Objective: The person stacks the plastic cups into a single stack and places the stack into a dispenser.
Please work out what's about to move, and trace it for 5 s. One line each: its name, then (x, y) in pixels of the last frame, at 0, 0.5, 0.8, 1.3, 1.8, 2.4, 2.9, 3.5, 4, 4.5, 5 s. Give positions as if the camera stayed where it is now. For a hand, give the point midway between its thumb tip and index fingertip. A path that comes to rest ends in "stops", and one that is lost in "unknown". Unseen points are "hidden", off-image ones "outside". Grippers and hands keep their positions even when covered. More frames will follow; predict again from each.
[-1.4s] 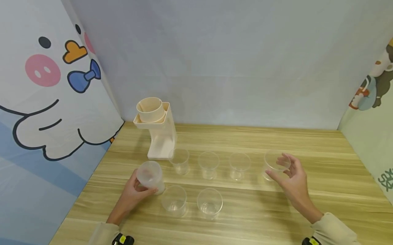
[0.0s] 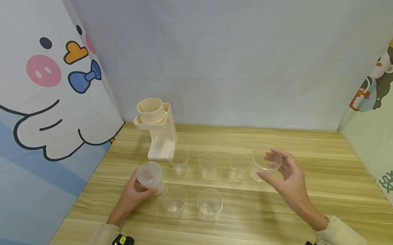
clear plastic cup: (265, 163) (258, 163) (253, 162) (242, 162) (234, 160) (224, 159) (214, 159) (200, 159) (193, 157) (182, 156) (174, 154)
right hand: (259, 159) (252, 159) (248, 158) (237, 156) (229, 154) (220, 154) (210, 155) (198, 155) (190, 153) (180, 152) (173, 148)

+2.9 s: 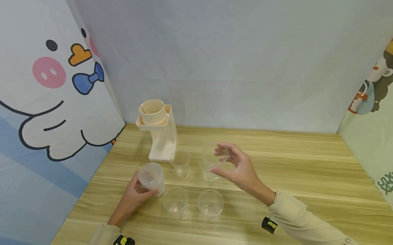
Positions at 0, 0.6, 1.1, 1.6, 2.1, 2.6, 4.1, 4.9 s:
clear plastic cup: (215, 160) (202, 159) (194, 158) (184, 157) (175, 155) (160, 156) (149, 171) (150, 176)
right hand: (212, 156) (199, 155) (191, 154) (182, 152) (174, 149) (160, 149) (147, 164) (152, 168)

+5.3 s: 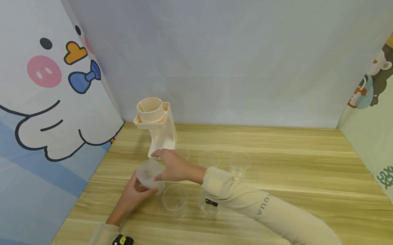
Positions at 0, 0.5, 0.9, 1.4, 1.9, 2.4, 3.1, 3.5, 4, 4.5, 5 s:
right hand: (153, 165) (160, 164) (165, 168) (172, 170) (180, 172) (189, 177) (193, 185) (197, 188) (202, 191) (205, 195) (206, 196)

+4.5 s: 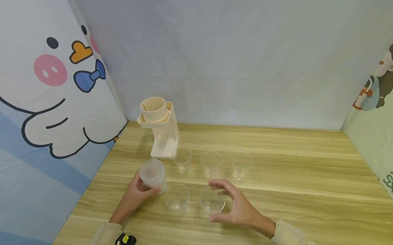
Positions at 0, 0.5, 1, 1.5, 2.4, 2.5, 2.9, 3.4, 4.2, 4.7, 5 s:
clear plastic cup: (212, 202) (212, 202) (212, 200) (213, 196) (207, 186) (206, 185) (202, 180) (194, 175) (184, 164) (175, 159) (171, 156)
right hand: (207, 195) (208, 195) (208, 196) (208, 191) (203, 180) (201, 180) (198, 175) (191, 170) (182, 160) (174, 154) (170, 152)

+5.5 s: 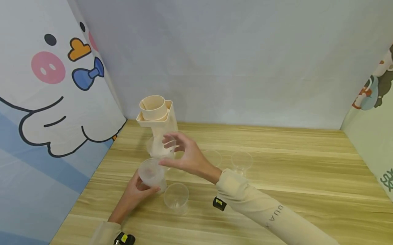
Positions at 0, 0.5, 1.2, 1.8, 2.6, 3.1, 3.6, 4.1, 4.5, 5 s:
clear plastic cup: (162, 152) (154, 151) (149, 156) (149, 166) (150, 171) (151, 174) stops
right hand: (162, 147) (155, 147) (148, 150) (148, 158) (151, 163) (152, 165) (154, 165) (163, 162) (173, 164) (192, 163)

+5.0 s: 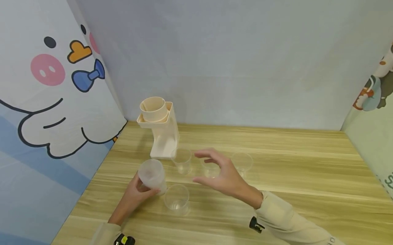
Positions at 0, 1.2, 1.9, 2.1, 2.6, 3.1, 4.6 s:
clear plastic cup: (242, 166) (242, 166) (242, 166) (242, 166) (242, 166) (242, 166) (235, 157)
right hand: (191, 164) (226, 168) (242, 165) (243, 163) (238, 162) (238, 160) (231, 153)

